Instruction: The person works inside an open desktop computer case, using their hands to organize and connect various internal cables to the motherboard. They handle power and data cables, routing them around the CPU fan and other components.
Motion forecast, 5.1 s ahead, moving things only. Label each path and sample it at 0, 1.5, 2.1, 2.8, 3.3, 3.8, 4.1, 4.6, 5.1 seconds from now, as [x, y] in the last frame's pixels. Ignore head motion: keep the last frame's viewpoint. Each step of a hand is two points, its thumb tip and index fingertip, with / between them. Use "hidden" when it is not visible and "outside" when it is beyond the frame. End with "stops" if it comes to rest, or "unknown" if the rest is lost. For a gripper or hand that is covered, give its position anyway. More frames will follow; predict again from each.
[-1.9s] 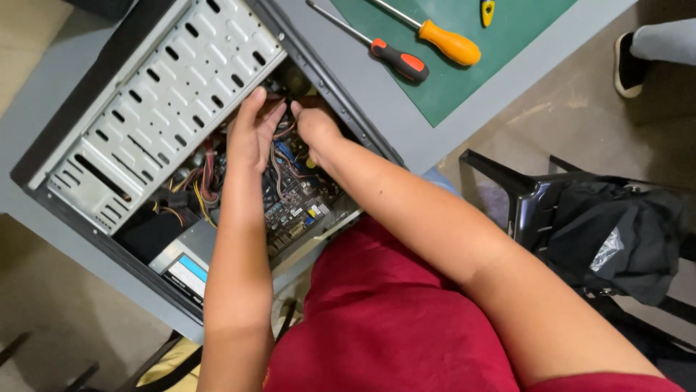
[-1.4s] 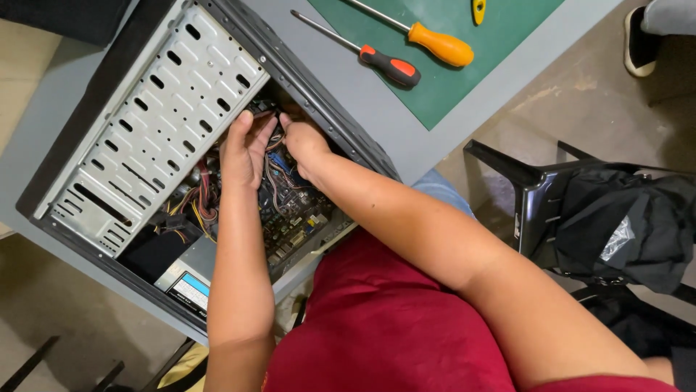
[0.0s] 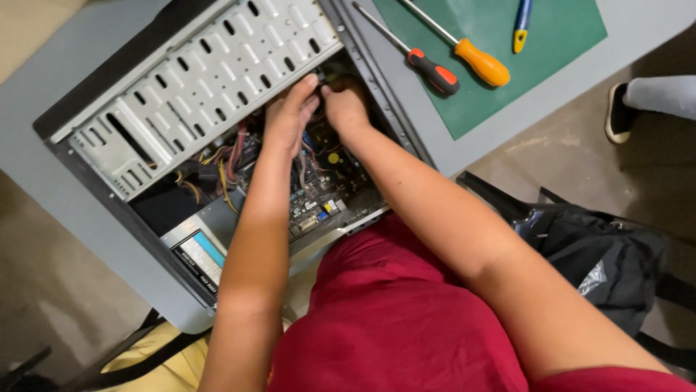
multicolored SATA power cable: [315, 115] [286, 106] [287, 105] [283, 107] [326, 114] [320, 125] stops
left hand: [321, 69]/[307, 72] [325, 99]/[323, 92] [326, 102]/[325, 90] [327, 102]/[327, 99] [335, 91]/[323, 92] [332, 100]/[326, 107] [326, 70]/[337, 66] [331, 76]/[333, 68] [330, 76]/[334, 68]
right hand: [319, 79]/[335, 90] [336, 183]/[334, 172] [342, 184]/[343, 186] [348, 167]/[345, 161] [329, 90]/[322, 107] [330, 90]/[319, 106] [330, 91]/[328, 106] stops

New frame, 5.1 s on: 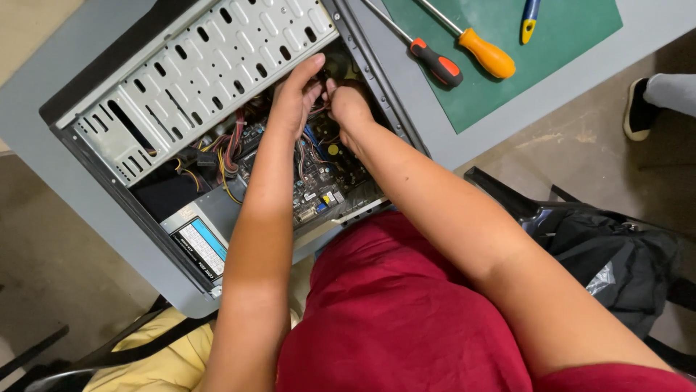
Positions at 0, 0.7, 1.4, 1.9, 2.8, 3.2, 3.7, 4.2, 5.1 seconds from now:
multicolored SATA power cable: [318, 110] [323, 106] [322, 105] [324, 105] [322, 108] [324, 105] [331, 103] [332, 98] [321, 100]
left hand: [320, 61]/[327, 54] [321, 58]/[324, 43] [318, 58]/[320, 45] [317, 65]/[325, 53] [320, 68]/[330, 72] [316, 64]/[333, 61] [324, 90]/[328, 84] [329, 83]/[330, 83] [302, 73]/[326, 61]
right hand: [330, 78]/[323, 96] [342, 80]/[336, 86] [342, 76]/[339, 82] [346, 74]/[343, 79] [344, 90]/[334, 78] [356, 82]/[350, 76] [354, 83]/[346, 82] [339, 75]/[336, 77] [351, 81]/[345, 78]

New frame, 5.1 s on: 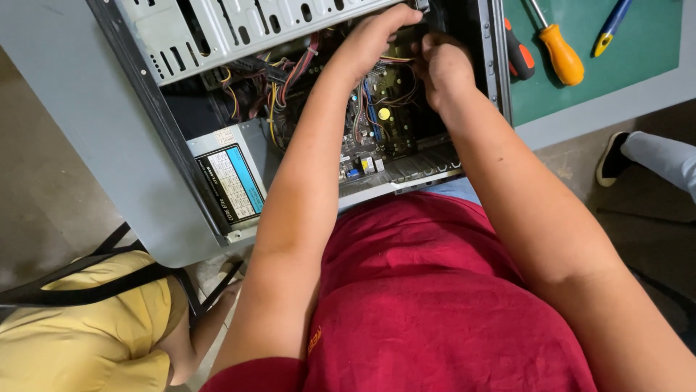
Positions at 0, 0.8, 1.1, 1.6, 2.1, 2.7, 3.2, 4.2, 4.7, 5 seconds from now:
multicolored SATA power cable: [398, 59] [400, 58] [401, 57] [401, 57] [399, 57] [398, 55] [399, 56] [412, 48] [392, 40] [383, 39]
left hand: [415, 16]/[428, 15] [426, 7]/outside [427, 6]/outside [428, 8]/[423, 1] [428, 8]/outside [430, 3]/outside [431, 5]/outside [428, 60]/[402, 37] [422, 39]/[408, 40] [407, 44]/[400, 44]
right hand: [424, 50]/[423, 44] [419, 35]/[415, 30] [421, 35]/[414, 36] [421, 32]/[417, 45] [416, 28]/[413, 34] [417, 32]/[412, 33] [418, 31]/[415, 33] [404, 128]/[408, 125] [393, 147]/[398, 138] [399, 142]/[396, 128]

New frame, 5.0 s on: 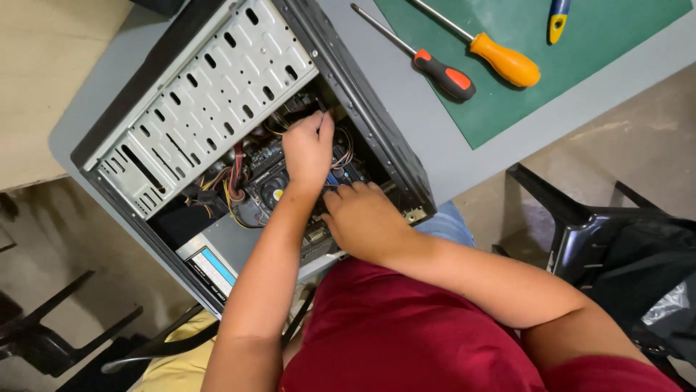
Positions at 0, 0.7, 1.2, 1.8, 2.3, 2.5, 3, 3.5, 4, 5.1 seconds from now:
multicolored SATA power cable: [304, 120] [301, 120] [317, 140] [320, 138] [325, 138] [322, 142] [321, 144] [306, 152] [298, 145] [314, 128]
left hand: [327, 116]/[325, 115] [316, 131]/[305, 120] [296, 117]/[314, 116] [281, 129]/[295, 99] [296, 114]/[302, 83] [298, 113]/[300, 86] [293, 118]/[296, 87] [268, 152]/[294, 111] [289, 181]/[282, 172] [281, 134]/[280, 129]
right hand: [326, 216]/[329, 199] [347, 195]/[348, 191] [334, 114]/[343, 119] [344, 97]/[339, 103] [342, 98]/[339, 103] [338, 100]/[335, 108] [341, 106]/[333, 109] [323, 127]/[332, 112] [352, 194]/[357, 178] [338, 195]/[342, 185]

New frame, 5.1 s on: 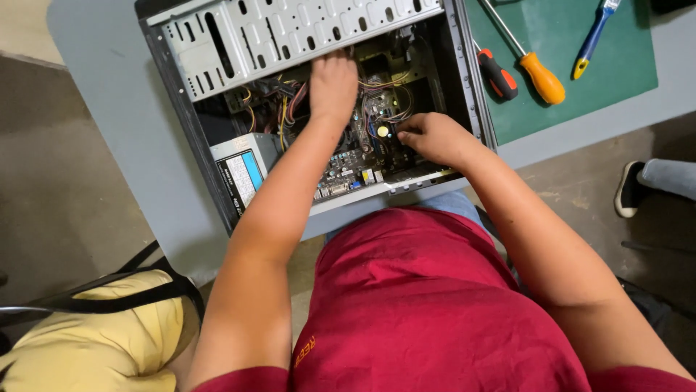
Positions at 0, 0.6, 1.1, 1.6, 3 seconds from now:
multicolored SATA power cable: [376, 84] [379, 80] [380, 74] [386, 90] [357, 99]
left hand: [346, 78]/[344, 74] [352, 77]/[358, 76] [357, 69]/[363, 75] [374, 91]/[380, 87] [252, 132]/[220, 113]
right hand: [401, 136]/[398, 134] [398, 134]/[396, 134] [399, 133]/[397, 133] [408, 117]/[404, 108] [389, 107]/[392, 92]

